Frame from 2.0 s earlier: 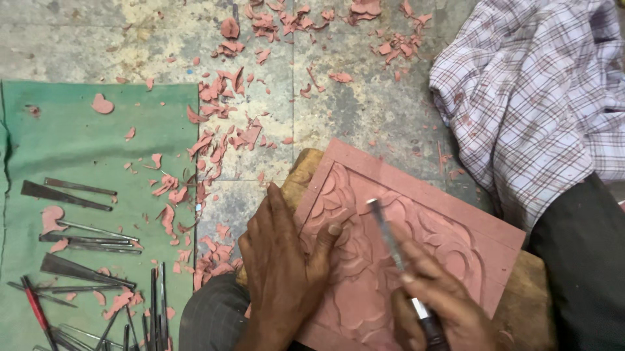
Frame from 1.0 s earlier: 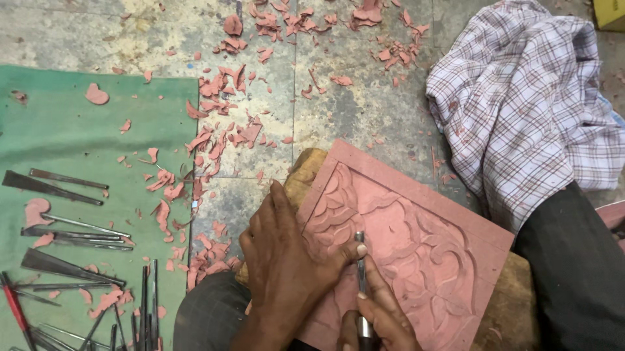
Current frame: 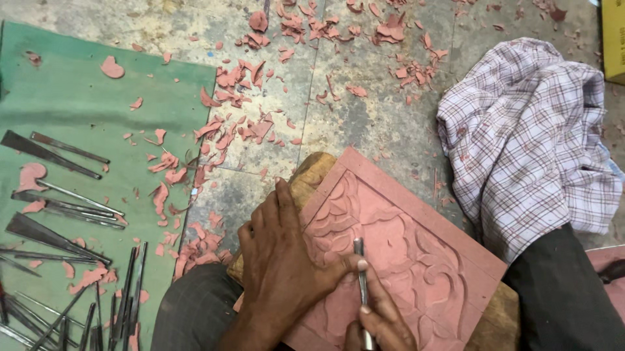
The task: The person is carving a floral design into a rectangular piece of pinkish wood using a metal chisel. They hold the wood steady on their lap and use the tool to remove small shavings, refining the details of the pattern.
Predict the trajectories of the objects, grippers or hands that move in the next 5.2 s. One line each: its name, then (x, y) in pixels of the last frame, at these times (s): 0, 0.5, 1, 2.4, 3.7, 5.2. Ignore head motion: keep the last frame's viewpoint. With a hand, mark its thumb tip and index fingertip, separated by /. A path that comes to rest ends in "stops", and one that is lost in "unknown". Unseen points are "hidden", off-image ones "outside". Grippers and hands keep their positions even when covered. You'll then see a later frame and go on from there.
metal chisel with dark wooden handle: (365, 310) (367, 312) (387, 304) (393, 297) outside outside
left hand: (362, 263)/(276, 180) (362, 261)/(274, 181) (366, 250)/(274, 179) (366, 248)/(276, 180) (369, 337)/(278, 247) (378, 340)/(269, 249)
right hand: (365, 316)/(363, 265) (366, 307)/(362, 263) (389, 305)/(368, 261) (394, 294)/(370, 255) outside/(390, 326) outside/(369, 331)

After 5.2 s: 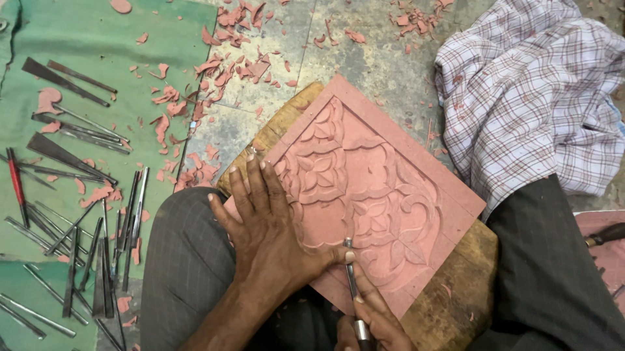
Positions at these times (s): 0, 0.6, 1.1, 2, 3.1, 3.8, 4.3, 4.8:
pink carved wood panel: (355, 203) (356, 201) (350, 200) (345, 204) stops
metal chisel with dark wooden handle: (357, 307) (356, 306) (374, 297) (355, 303) (393, 267) (373, 294) (390, 280) (390, 288)
left hand: (354, 256)/(259, 165) (353, 245)/(259, 166) (353, 239)/(255, 163) (347, 248)/(255, 163) (351, 240)/(257, 166) (348, 240)/(253, 168) (346, 231)/(256, 168) (349, 237)/(254, 168)
right hand: (361, 307)/(353, 265) (358, 305)/(352, 266) (372, 294)/(355, 261) (357, 300)/(352, 261) (386, 256)/(362, 230) (375, 292)/(356, 256) (381, 270)/(359, 242) (391, 283)/(368, 255)

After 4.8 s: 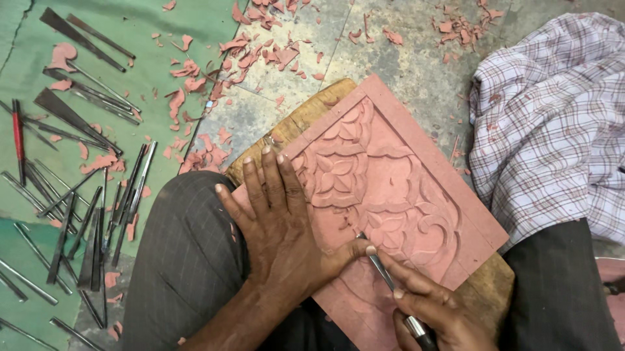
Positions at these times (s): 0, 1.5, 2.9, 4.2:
pink carved wood panel: (365, 216) (367, 228) (381, 222) (378, 221)
metal chisel with dark wooden handle: (401, 304) (364, 332) (345, 300) (347, 301)
left hand: (369, 248)/(278, 163) (320, 276)/(248, 181) (371, 242)/(290, 150) (371, 244)/(292, 152)
right hand: (403, 300)/(380, 266) (368, 328)/(371, 279) (351, 296)/(356, 255) (349, 296)/(360, 256)

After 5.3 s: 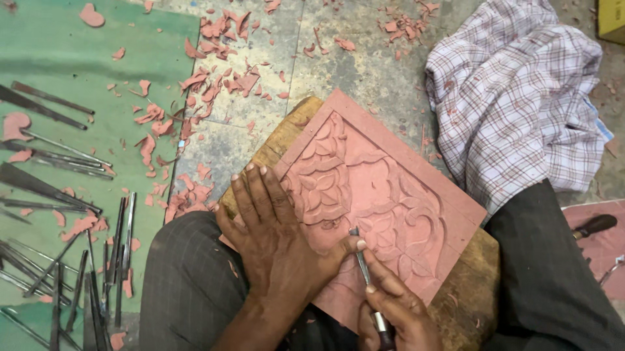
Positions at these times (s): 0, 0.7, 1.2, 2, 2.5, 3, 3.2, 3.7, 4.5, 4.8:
pink carved wood panel: (353, 222) (358, 223) (355, 226) (351, 223) (354, 223) (351, 225) (350, 228) (345, 223) stops
metal chisel with dark wooden handle: (374, 300) (379, 298) (350, 304) (384, 292) (403, 286) (369, 296) (371, 298) (392, 286) (388, 287) (391, 281)
left hand: (359, 238)/(262, 171) (364, 249)/(264, 170) (355, 246)/(263, 172) (358, 235)/(260, 170) (359, 228)/(261, 169) (358, 241)/(258, 174) (356, 239)/(258, 173) (353, 228)/(254, 169) (354, 236)/(251, 172) (350, 231)/(251, 171)
right hand: (373, 293)/(359, 254) (377, 295)/(367, 251) (356, 299)/(357, 261) (383, 286)/(362, 249) (397, 277)/(375, 239) (371, 300)/(367, 254) (371, 292)/(362, 251) (387, 277)/(365, 245) (387, 282)/(366, 244) (386, 275)/(364, 242)

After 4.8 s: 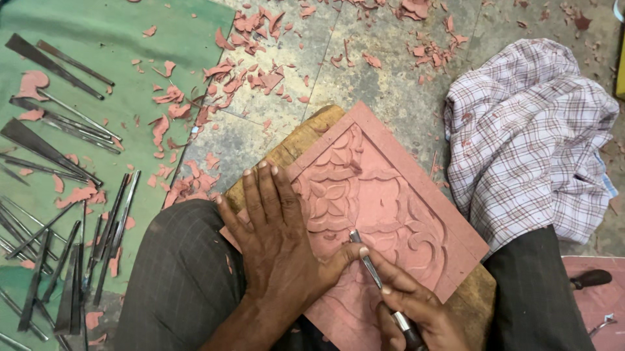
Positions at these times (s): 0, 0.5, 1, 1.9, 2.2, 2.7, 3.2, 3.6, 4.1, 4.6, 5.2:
pink carved wood panel: (354, 238) (357, 237) (359, 246) (369, 242) (370, 239) stops
metal chisel with dark wooden handle: (392, 302) (374, 298) (408, 311) (418, 292) (415, 289) (417, 285) (458, 266) (439, 280) (409, 286) (430, 277) (406, 283)
left hand: (361, 246)/(272, 171) (350, 238)/(273, 171) (352, 246)/(278, 173) (419, 231)/(341, 139) (417, 230)/(342, 139) (418, 222)/(341, 143) (419, 222)/(341, 138) (419, 235)/(334, 142) (414, 227)/(337, 141) (418, 216)/(333, 142) (417, 219)/(335, 140)
right hand: (388, 296)/(368, 259) (377, 299)/(358, 257) (411, 306)/(399, 260) (422, 287)/(402, 247) (419, 285)/(400, 250) (420, 276)/(402, 245) (446, 251)/(417, 220) (439, 273)/(418, 234) (413, 283)/(397, 243) (428, 264)/(403, 234) (409, 279)/(399, 244)

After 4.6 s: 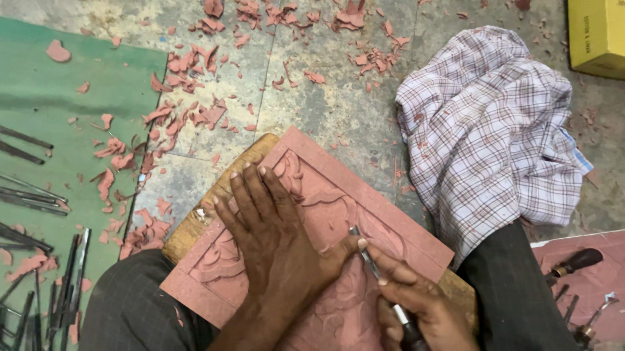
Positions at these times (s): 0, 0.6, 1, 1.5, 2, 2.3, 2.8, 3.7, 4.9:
pink carved wood panel: (309, 267) (310, 267) (304, 267) (302, 266) (303, 269) (301, 271) (298, 268) (301, 280) (301, 274)
metal chisel with dark wooden handle: (391, 296) (373, 304) (390, 297) (414, 278) (386, 300) (394, 297) (415, 284) (360, 309) (366, 292)
left hand: (361, 237)/(262, 173) (360, 241)/(262, 172) (358, 234)/(257, 171) (355, 223)/(255, 170) (358, 240)/(261, 173) (354, 235)/(261, 173) (356, 230)/(258, 173) (356, 250)/(263, 156) (353, 226)/(263, 155)
right hand: (385, 284)/(363, 252) (374, 300)/(365, 262) (385, 284)/(367, 255) (399, 265)/(370, 236) (382, 291)/(365, 252) (388, 284)/(368, 256) (400, 274)/(373, 245) (363, 303)/(359, 258) (364, 287)/(356, 241)

